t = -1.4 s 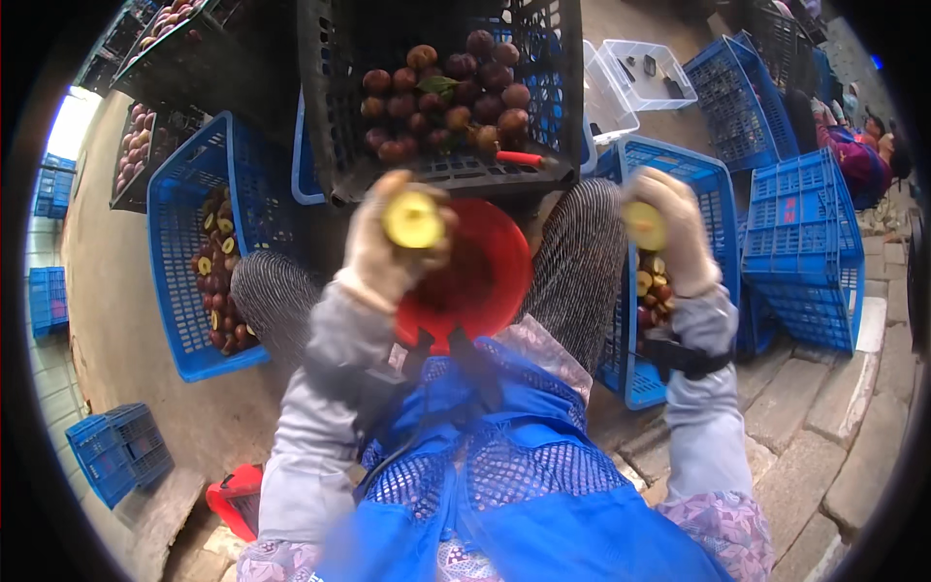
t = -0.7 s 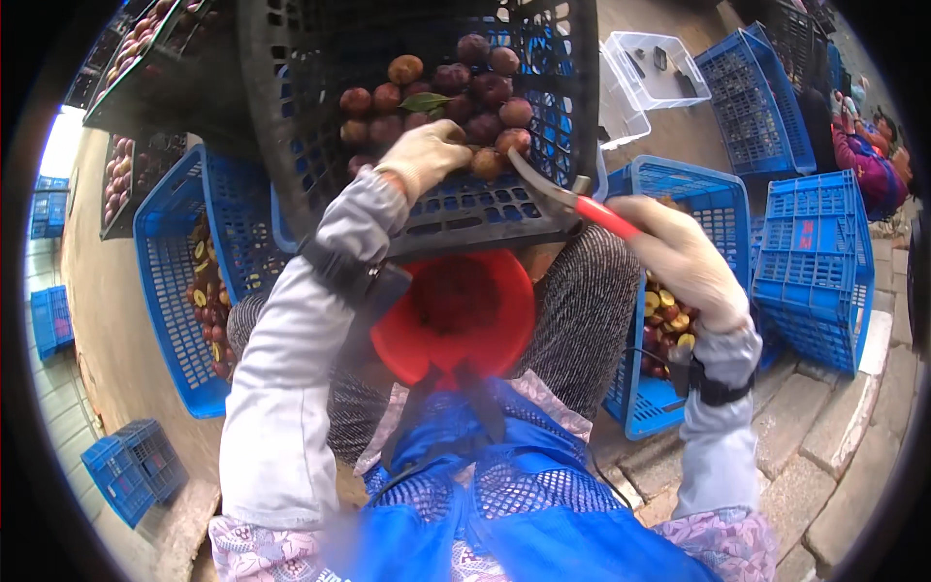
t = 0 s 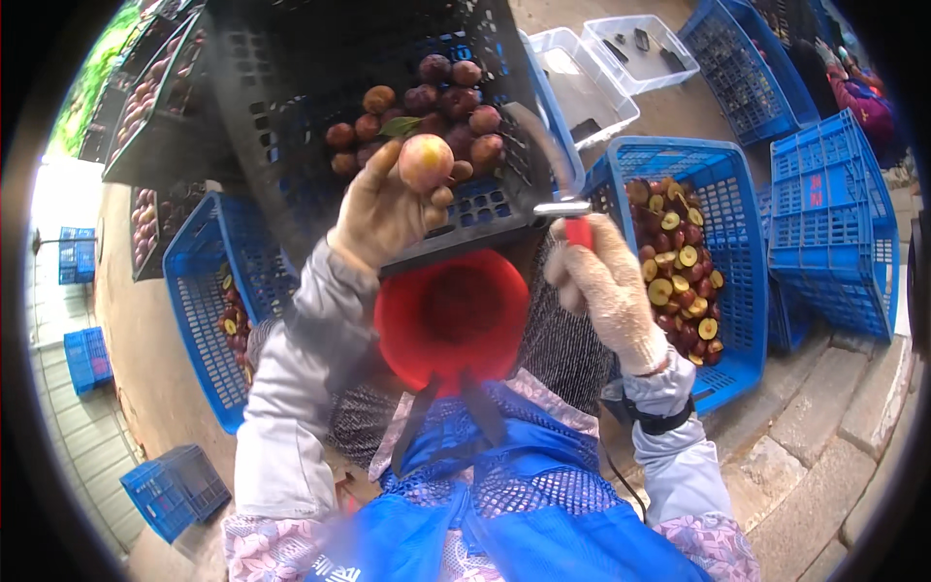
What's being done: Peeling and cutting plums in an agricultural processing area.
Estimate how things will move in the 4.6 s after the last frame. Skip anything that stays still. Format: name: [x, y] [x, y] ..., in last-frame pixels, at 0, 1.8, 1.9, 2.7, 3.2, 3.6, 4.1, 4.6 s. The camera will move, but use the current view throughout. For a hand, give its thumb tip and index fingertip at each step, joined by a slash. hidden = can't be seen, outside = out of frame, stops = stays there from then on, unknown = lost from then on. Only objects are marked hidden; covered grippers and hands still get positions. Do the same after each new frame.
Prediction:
curved knife with red handle: [567, 204] [454, 311] [455, 310] [467, 301] [474, 324] [437, 329] [448, 320] [460, 312]
red-orange plum: [425, 162] [436, 312] [436, 313] [435, 309] [410, 309] [409, 307] [415, 313] [422, 314]
left hand: [399, 142]/[448, 151] [411, 293]/[427, 277] [412, 293]/[426, 277] [423, 295]/[424, 281] [370, 291]/[406, 272] [372, 303]/[417, 264] [384, 309]/[429, 270] [408, 318]/[448, 283]
right hand: [571, 249]/[558, 234] [471, 330]/[484, 313] [471, 329]/[484, 313] [471, 304]/[463, 329] [511, 293]/[488, 356] [454, 350]/[451, 351] [465, 362]/[461, 352] [470, 345]/[467, 338]

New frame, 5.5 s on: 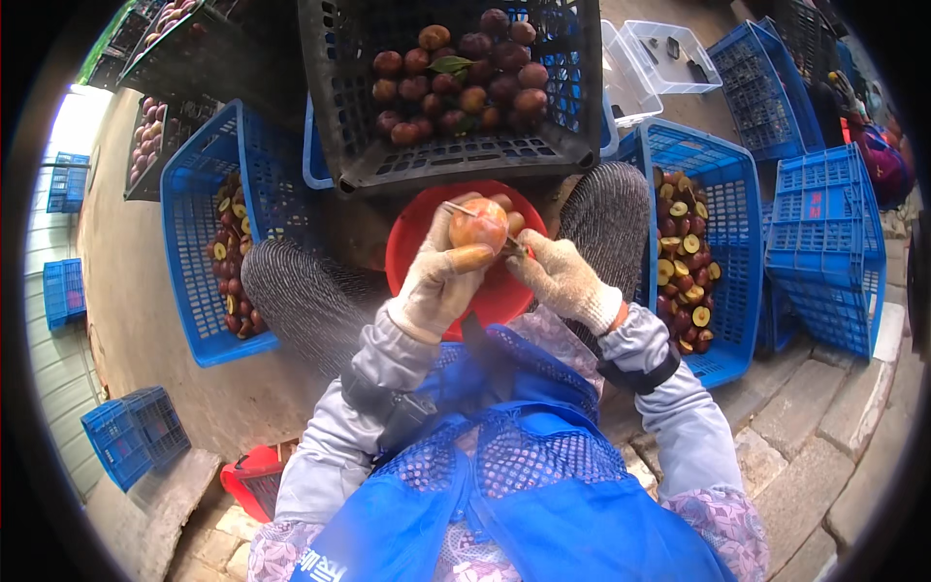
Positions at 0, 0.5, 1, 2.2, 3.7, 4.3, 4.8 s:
curved knife with red handle: [512, 243] [508, 251] [504, 252] [529, 127] stops
red-orange plum: [477, 227] [461, 219] [466, 230] [448, 185] [508, 216] [505, 225] [496, 211]
left hand: [485, 243]/[482, 193] [475, 249]/[454, 191] [470, 257]/[462, 201] [416, 157]/[435, 165] [493, 191]/[517, 206] [482, 182]/[518, 200] [454, 166]/[532, 178]
right hand: [508, 264]/[518, 262] [503, 272]/[515, 276] [502, 271]/[516, 276] [464, 158]/[459, 147] [494, 186]/[495, 182] [614, 142]/[595, 151] [493, 232]/[478, 175]

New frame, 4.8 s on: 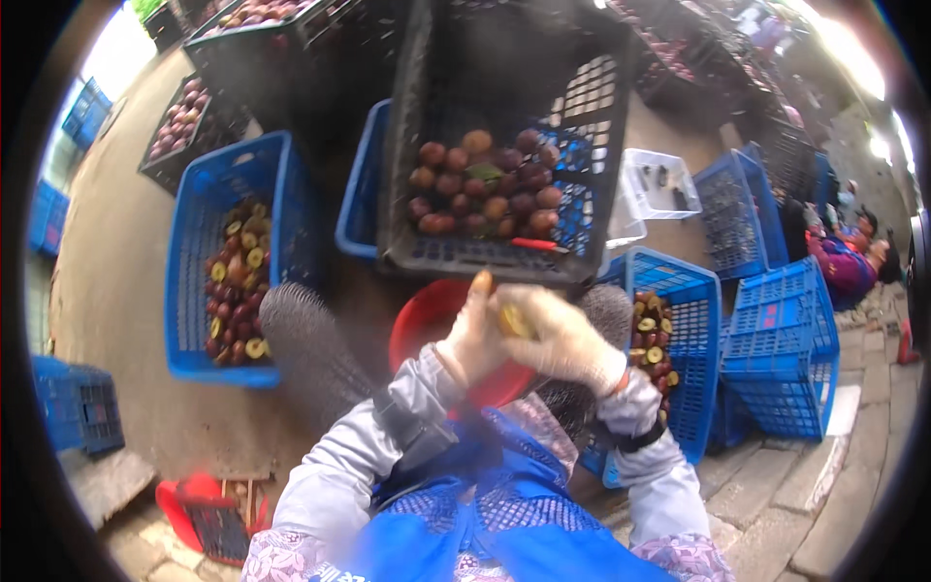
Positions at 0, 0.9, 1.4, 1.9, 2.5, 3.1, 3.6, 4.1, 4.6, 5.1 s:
curved knife with red handle: [532, 243] [506, 251] [554, 260] [620, 264] [575, 302] [545, 302] [535, 296] [598, 286] [607, 303] [558, 314]
orange-yellow plum: [476, 143] [476, 143] [464, 152] [545, 177] [540, 304] [525, 304] [515, 298] [544, 271] [543, 297] [539, 299]
left hand: [480, 277]/[536, 296] [439, 155]/[429, 148] [477, 158]/[457, 146] [521, 150]/[547, 169] [531, 285]/[536, 269] [530, 299]/[522, 285] [521, 291]/[510, 276] [508, 254]/[535, 233] [516, 278]/[546, 282] [514, 276]/[547, 280]
right hand: [511, 337]/[508, 291] [506, 260]/[510, 257] [580, 281]/[575, 269] [619, 283]/[605, 284] [569, 324]/[574, 319] [541, 326]/[548, 324] [524, 311]/[518, 313] [585, 306]/[562, 302] [598, 319]/[580, 315] [552, 343]/[544, 347]

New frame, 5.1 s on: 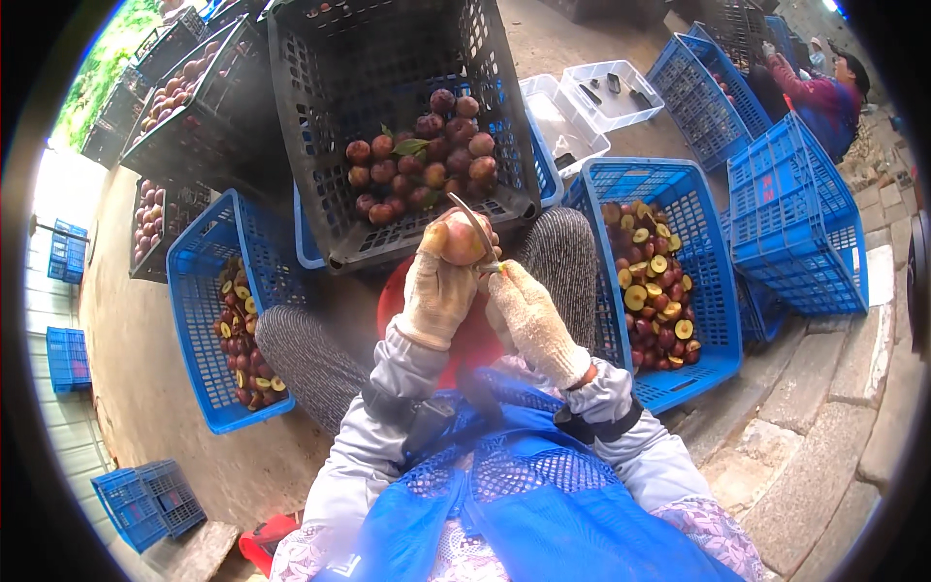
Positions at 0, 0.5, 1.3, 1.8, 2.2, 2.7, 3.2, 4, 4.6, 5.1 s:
curved knife with red handle: [486, 247] [484, 253] [482, 237] [472, 224] [477, 244] [477, 235] [497, 273] [521, 293] [457, 194] [465, 193]
orange-yellow plum: [461, 239] [459, 245] [474, 246] [481, 249] [483, 265] [480, 256] [471, 260] [418, 259] [406, 238] [431, 218]
left hand: [427, 226]/[473, 217] [427, 232]/[470, 222] [454, 238]/[486, 228] [496, 270]/[492, 225] [503, 293]/[500, 251] [498, 274]/[493, 241] [482, 277]/[488, 241] [429, 291]/[409, 240] [370, 221]/[408, 223] [422, 215]/[431, 220]
right hand: [494, 279]/[487, 286] [491, 282]/[489, 295] [492, 286]/[477, 289] [499, 280]/[490, 283] [500, 291]/[492, 301] [497, 289]/[483, 282] [502, 296]/[497, 293] [532, 315]/[545, 317] [471, 198]/[471, 195] [436, 206]/[441, 212]

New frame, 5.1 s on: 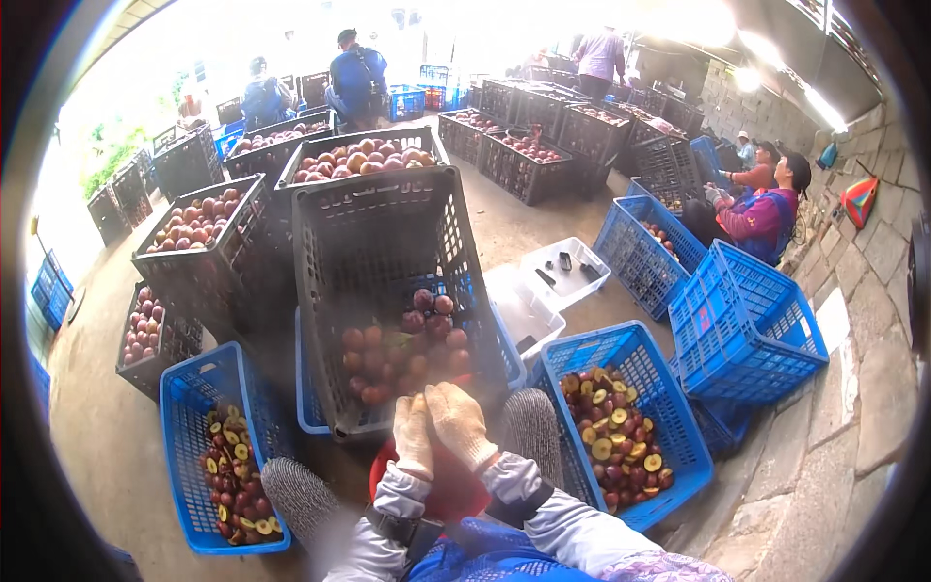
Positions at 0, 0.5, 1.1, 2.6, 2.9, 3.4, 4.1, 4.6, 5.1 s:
curved knife with red handle: [448, 381] [460, 382] [460, 382] [449, 389] [452, 390] [518, 374] [519, 407] [518, 409] [507, 414]
orange-yellow plum: [425, 402] [437, 406] [441, 411] hidden hidden hidden hidden hidden hidden
purple plum with yellow patch: [423, 300] [423, 300] [423, 300] [423, 300] [423, 298] [430, 291] [487, 413] [497, 410] [485, 417]
left hand: [417, 399]/[424, 403] [429, 401]/[435, 407] [452, 413]/[449, 410] [389, 328]/[385, 319] [429, 303]/[414, 289] [418, 278]/[428, 288] [457, 396]/[492, 398] [466, 397]/[492, 399] [477, 405]/[483, 400]
right hand: [430, 393]/[432, 397] [444, 394]/[446, 405] [433, 406]/[442, 408] [458, 390]/[460, 389] [468, 403]/[471, 403] [525, 393]/[515, 391] [524, 425]/[511, 429] [524, 431]/[518, 430] [508, 428]/[498, 438]

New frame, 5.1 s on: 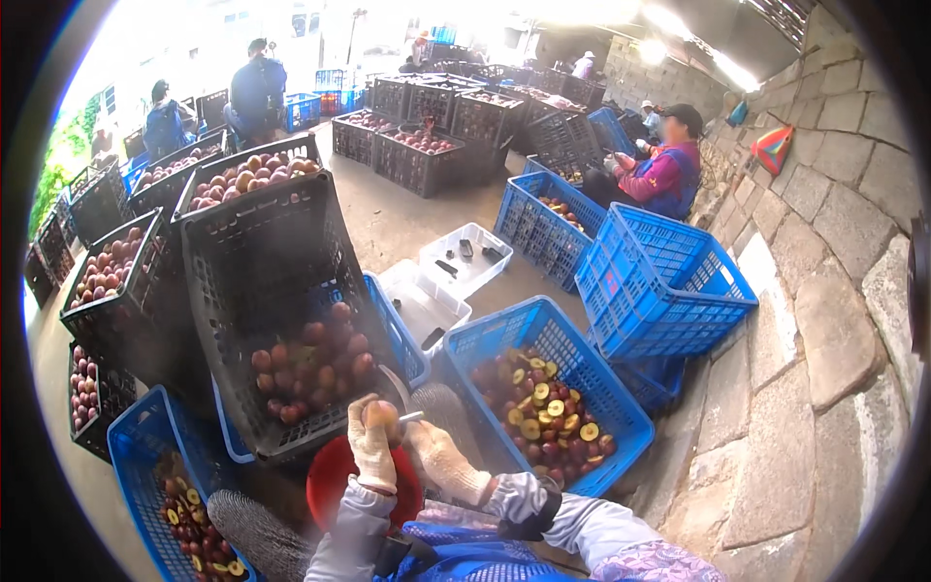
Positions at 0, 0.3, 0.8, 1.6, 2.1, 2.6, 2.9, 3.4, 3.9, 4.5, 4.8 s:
curved knife with red handle: [407, 410] [393, 407] [408, 402] [387, 430] [393, 435] [370, 425] [370, 425] [370, 432] [417, 455] [335, 390] [331, 391]
purple plum with yellow patch: [381, 418] [374, 414] [368, 416] [372, 429] [378, 432] [375, 436] [373, 436] [374, 444] [312, 435] [323, 425] [332, 420]
left hand: [370, 406]/[378, 400] [369, 403]/[370, 396] [340, 406]/[371, 406] [348, 423]/[376, 414] [376, 435]/[390, 423] [379, 436]/[388, 427] [380, 442]/[379, 426] [385, 458]/[374, 429] [336, 455]/[310, 423] [298, 414]/[312, 411] [323, 411]/[330, 418]
right hand: [411, 424]/[404, 436] [397, 425]/[396, 429] [425, 399]/[415, 436] [409, 447]/[413, 446] [411, 454]/[410, 454] [404, 456]/[396, 453] [401, 462]/[401, 465] [404, 467]/[403, 469] [430, 464]/[432, 471] [334, 388]/[336, 394] [332, 400]/[335, 408]

